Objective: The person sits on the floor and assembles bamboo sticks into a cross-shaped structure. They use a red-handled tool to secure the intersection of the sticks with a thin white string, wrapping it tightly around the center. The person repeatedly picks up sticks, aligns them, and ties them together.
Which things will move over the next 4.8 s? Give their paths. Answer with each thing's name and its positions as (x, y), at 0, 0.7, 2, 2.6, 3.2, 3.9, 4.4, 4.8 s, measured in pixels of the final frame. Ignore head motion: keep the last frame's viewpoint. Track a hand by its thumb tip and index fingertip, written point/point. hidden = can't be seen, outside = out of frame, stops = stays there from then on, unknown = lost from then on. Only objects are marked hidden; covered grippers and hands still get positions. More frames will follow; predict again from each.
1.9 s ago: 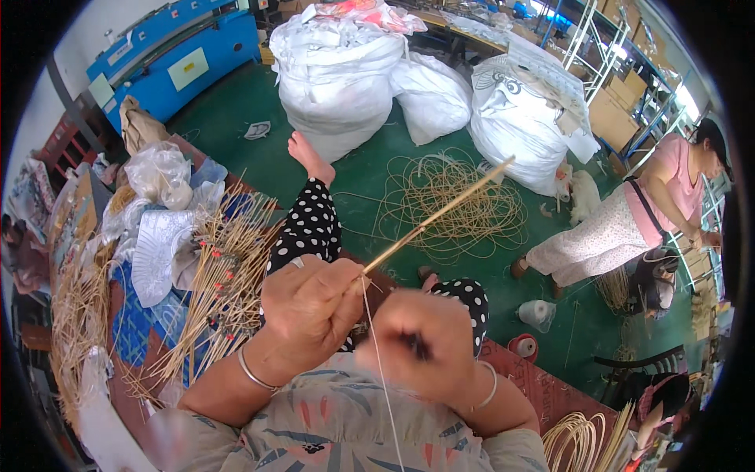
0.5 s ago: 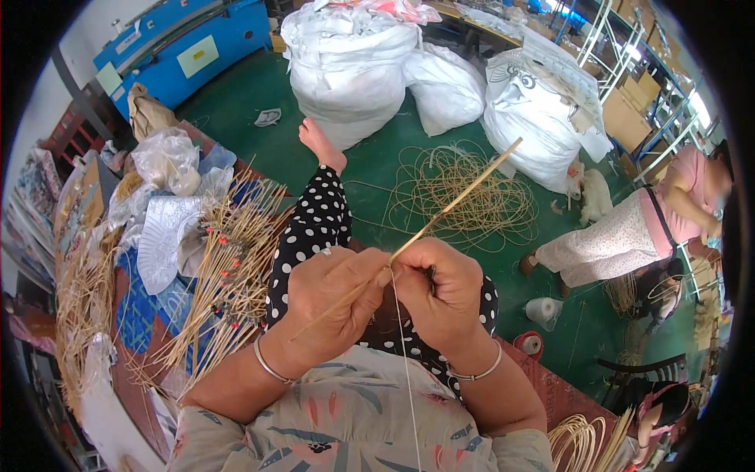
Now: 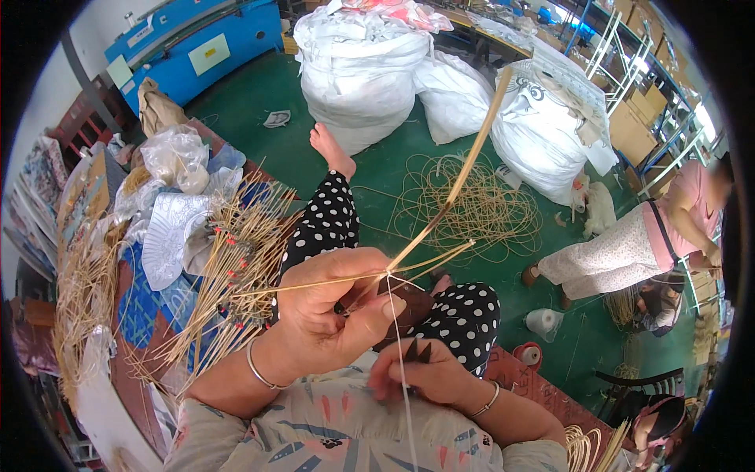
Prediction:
tied bamboo stick frame: (395, 264) (406, 274) (387, 260) (369, 267) (154, 381) hidden hidden hidden
purple-handled scissors: (414, 360) (430, 304) (475, 273) (454, 256) (446, 277) hidden hidden (416, 301)
thin white string: (400, 348) (411, 365) hidden hidden hidden hidden hidden hidden
left hand: (391, 303)/(388, 262) (404, 320)/(397, 275) (375, 281)/(378, 259) (315, 344)/(314, 336) (164, 386)/(168, 388) (218, 268)/(216, 272) (216, 261)/(216, 262) (201, 236)/(199, 234)
right hand: (393, 378)/(380, 370) (399, 316)/(430, 287) (463, 256)/(462, 248) (449, 221)/(443, 214) (435, 246)/(436, 250) (408, 294)/(410, 296) (416, 310)/(418, 311) (411, 297)/(411, 298)

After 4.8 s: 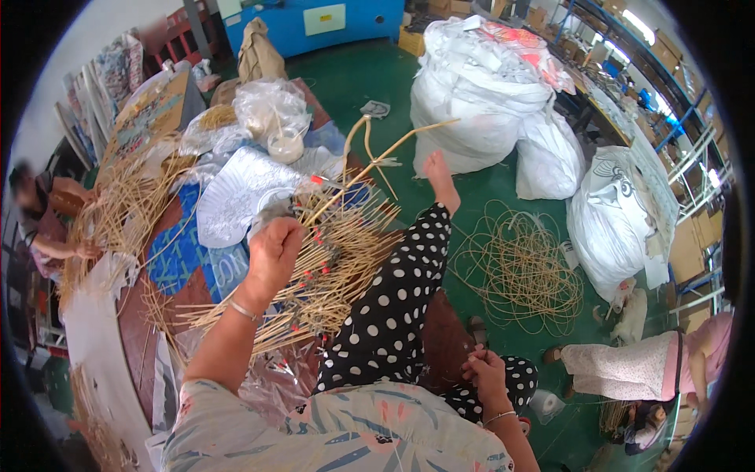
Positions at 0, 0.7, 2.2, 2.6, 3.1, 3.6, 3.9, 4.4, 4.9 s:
bamboo stick frame with red-tipped clip: (348, 185) (548, 339) (506, 413) (518, 463) (530, 440) (535, 435) outside outside (513, 459)
purple-handled scissors: (474, 363) (587, 362) (608, 469) (559, 405) (619, 384) outside (611, 469) (522, 441) (512, 412)
thin white string: hidden hidden outside outside outside outside (518, 470) outside outside
left hand: (299, 232)/(298, 230) (416, 339)/(419, 343) (489, 410)/(491, 402) outside/(515, 459) (510, 454)/(523, 438) (517, 452)/(520, 442) (482, 467)/(496, 465) outside/(497, 468) (500, 466)/(517, 452)
right hand: (472, 359)/(470, 358) (590, 349)/(581, 327) outside/(571, 467) (530, 439)/(519, 429) (623, 369)/(616, 366) (516, 464)/(531, 457) (543, 471)/(553, 467) (524, 459)/(529, 450) (496, 439)/(489, 434)

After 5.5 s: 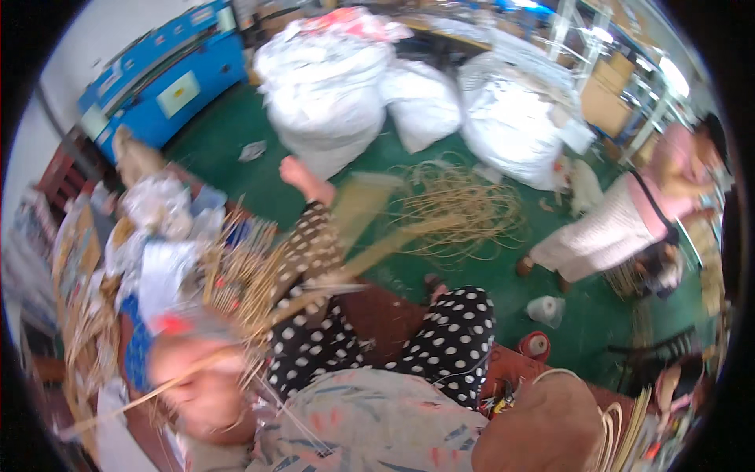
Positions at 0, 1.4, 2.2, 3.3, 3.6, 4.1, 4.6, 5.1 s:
bamboo stick frame with red-tipped clip: (301, 303) (348, 286) (373, 416) (336, 303) (340, 298) (347, 296) (327, 300) (335, 309)
purple-handled scissors: hidden (383, 304) hidden (398, 346) (386, 328) (361, 319) (425, 292) (436, 305)
thin white string: (295, 419) (363, 378) (377, 446) (350, 387) (346, 390) (359, 391) hidden hidden
left hand: (216, 364)/(216, 352) (337, 305)/(338, 300) (329, 432)/(327, 419) (335, 350)/(323, 326) (338, 349)/(323, 317) (342, 349)/(331, 315) (273, 334)/(289, 316) (279, 347)/(298, 299)
right hand: outside (347, 309)/(358, 305) (357, 412)/(361, 396) (367, 376)/(371, 329) (357, 344)/(380, 303) (343, 333)/(359, 301) (394, 309)/(392, 265) (401, 313)/(392, 287)

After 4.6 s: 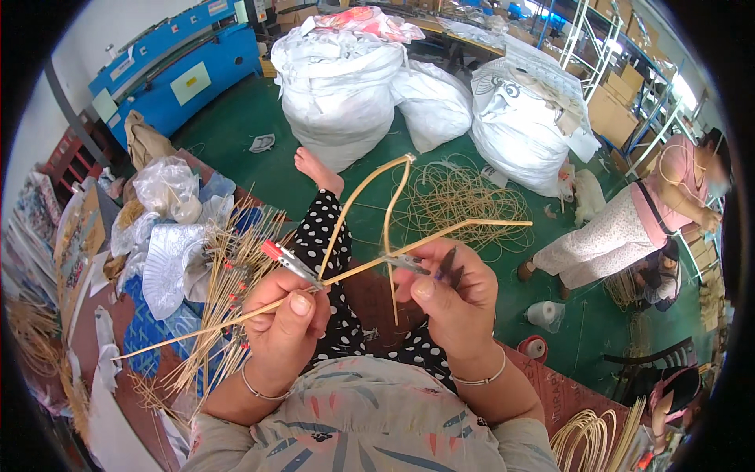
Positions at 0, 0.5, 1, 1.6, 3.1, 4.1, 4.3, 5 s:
bamboo stick frame with red-tipped clip: (354, 271) (362, 280) (383, 256) (376, 291) (352, 269) (363, 257) (358, 266) (376, 258)
purple-handled scissors: (448, 271) (459, 283) (477, 262) (479, 280) (450, 292) (415, 280) (412, 280) (437, 277)
left hand: (297, 300)/(313, 286) (302, 314)/(322, 272) (326, 359)/(317, 341) (344, 303)/(324, 232) (388, 310)/(384, 288) (360, 292)/(361, 283) (363, 297)/(360, 286) (383, 328)/(379, 296)
right hand: (420, 284)/(418, 244) (427, 287)/(419, 263) (446, 267)/(440, 243) (441, 292)/(434, 257) (410, 302)/(412, 293) (387, 283)/(385, 259) (383, 284)/(380, 270) (395, 282)/(399, 268)

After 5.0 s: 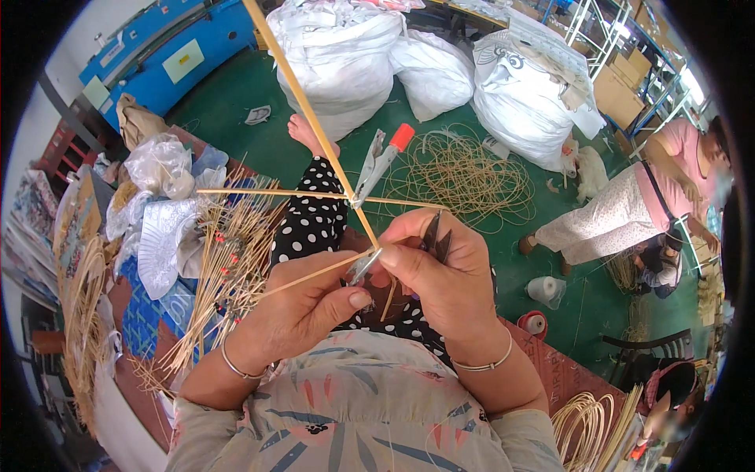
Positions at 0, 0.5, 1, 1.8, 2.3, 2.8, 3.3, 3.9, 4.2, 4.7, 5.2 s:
bamboo stick frame with red-tipped clip: (365, 223) (359, 240) (360, 242) (337, 246) (342, 240) (316, 240) (269, 270) (184, 328) (136, 364) (358, 312) (331, 323)
purple-handled scissors: (434, 244) (437, 260) (436, 260) (424, 259) (433, 256) (480, 280) hidden hidden hidden (449, 272) (477, 302)
thin white string: hidden hidden hidden hidden hidden hidden hidden hidden hidden (411, 383) (377, 382)
left hand: (373, 302)/(369, 266) (369, 305)/(371, 285) (369, 304)/(363, 286) (341, 287)/(330, 249) (364, 276)/(372, 256) (355, 274)/(356, 253) (437, 327)/(459, 297) (461, 99)/(459, 85) (443, 221)/(455, 191) (396, 345)/(395, 312) (381, 363)/(353, 326)
right hand: (386, 250)/(390, 233) (385, 268)/(387, 252) (386, 269)/(388, 252) (382, 261)/(386, 246) (389, 257)/(391, 240) (436, 258)/(440, 225) outside outside/(451, 471) (483, 437)/(457, 421) (406, 323)/(396, 307) (416, 335)/(401, 329)

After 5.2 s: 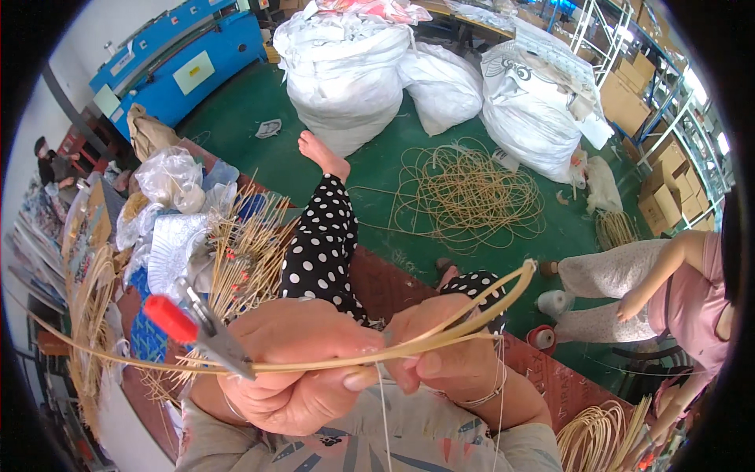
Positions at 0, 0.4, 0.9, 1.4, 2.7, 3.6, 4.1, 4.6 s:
bamboo stick frame with red-tipped clip: (342, 361) (279, 347) (308, 378) (361, 377) (366, 370) (362, 319) (373, 398) (351, 282)
purple-handled scissors: (485, 331) (503, 348) (520, 360) (493, 421) (492, 275) (512, 398) (460, 412) (425, 327)
thin white string: (385, 413) (335, 413) (360, 418) (397, 416) (398, 421) (465, 326) (414, 421) (379, 384)
left hand: (389, 399)/(363, 363) (295, 377)/(291, 340) (344, 364)/(328, 340) (387, 359)/(383, 339) (385, 378)/(403, 353) (388, 316)/(394, 300) (376, 376)/(386, 340) (372, 276)/(375, 266)
right hand: (424, 367)/(410, 360) (511, 364)/(487, 381) (491, 371)/(485, 338) (411, 395)/(414, 379) (457, 281)/(449, 281) (525, 419)/(472, 417) (398, 362)/(415, 342) (384, 327)/(393, 320)

